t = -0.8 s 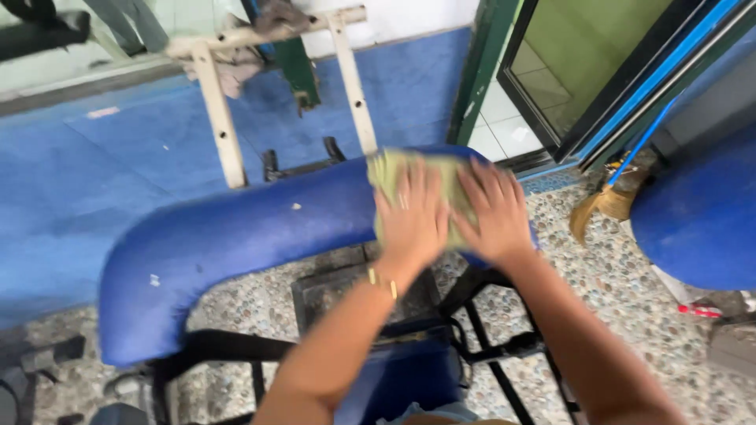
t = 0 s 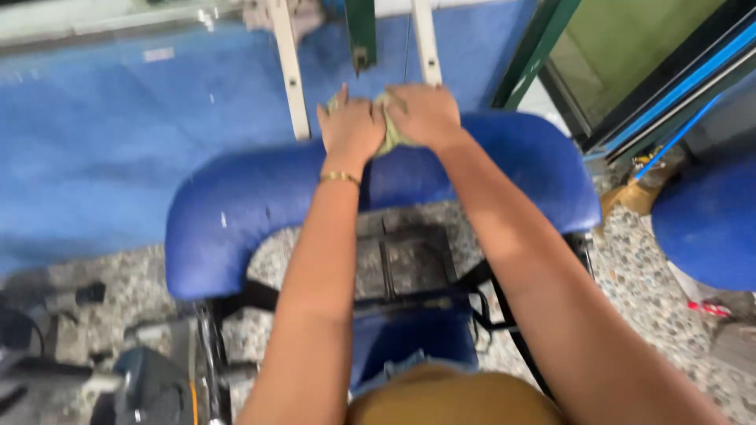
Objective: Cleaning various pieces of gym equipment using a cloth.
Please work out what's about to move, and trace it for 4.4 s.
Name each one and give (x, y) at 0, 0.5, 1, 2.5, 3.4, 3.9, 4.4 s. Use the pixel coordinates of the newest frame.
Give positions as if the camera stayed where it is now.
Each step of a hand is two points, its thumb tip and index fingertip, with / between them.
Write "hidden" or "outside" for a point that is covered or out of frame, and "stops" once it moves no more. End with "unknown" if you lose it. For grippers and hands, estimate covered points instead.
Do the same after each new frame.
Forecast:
yellow-green cloth: (385, 120) (376, 201) (244, 169) (208, 217) (188, 221) (263, 201) (509, 127)
left hand: (379, 109)/(370, 113) (379, 221)/(356, 185) (221, 139)/(212, 148) (190, 235)/(162, 221) (171, 253)/(185, 255) (282, 210)/(241, 195) (520, 140)/(502, 105)
right hand: (391, 112)/(392, 98) (384, 218)/(376, 180) (232, 150)/(238, 137) (196, 238)/(178, 202) (155, 249)/(161, 226) (282, 209)/(263, 178) (518, 142)/(526, 115)

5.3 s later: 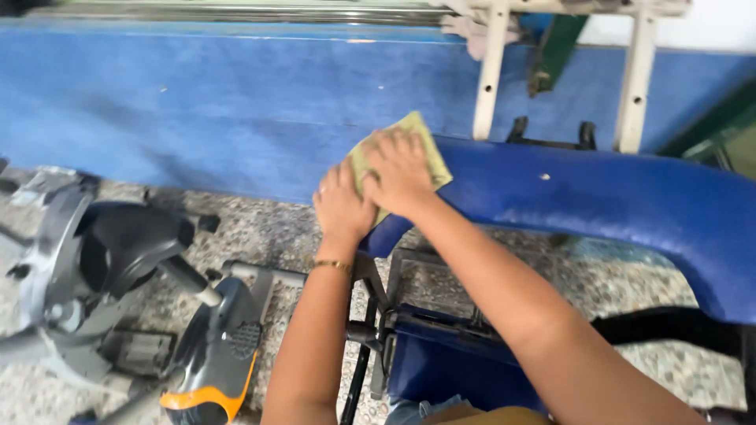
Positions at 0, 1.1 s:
yellow-green cloth: (391, 165) (738, 193)
left hand: (373, 183)/(354, 159) (746, 210)/(746, 167)
right hand: (368, 175)/(369, 143) (746, 207)/outside

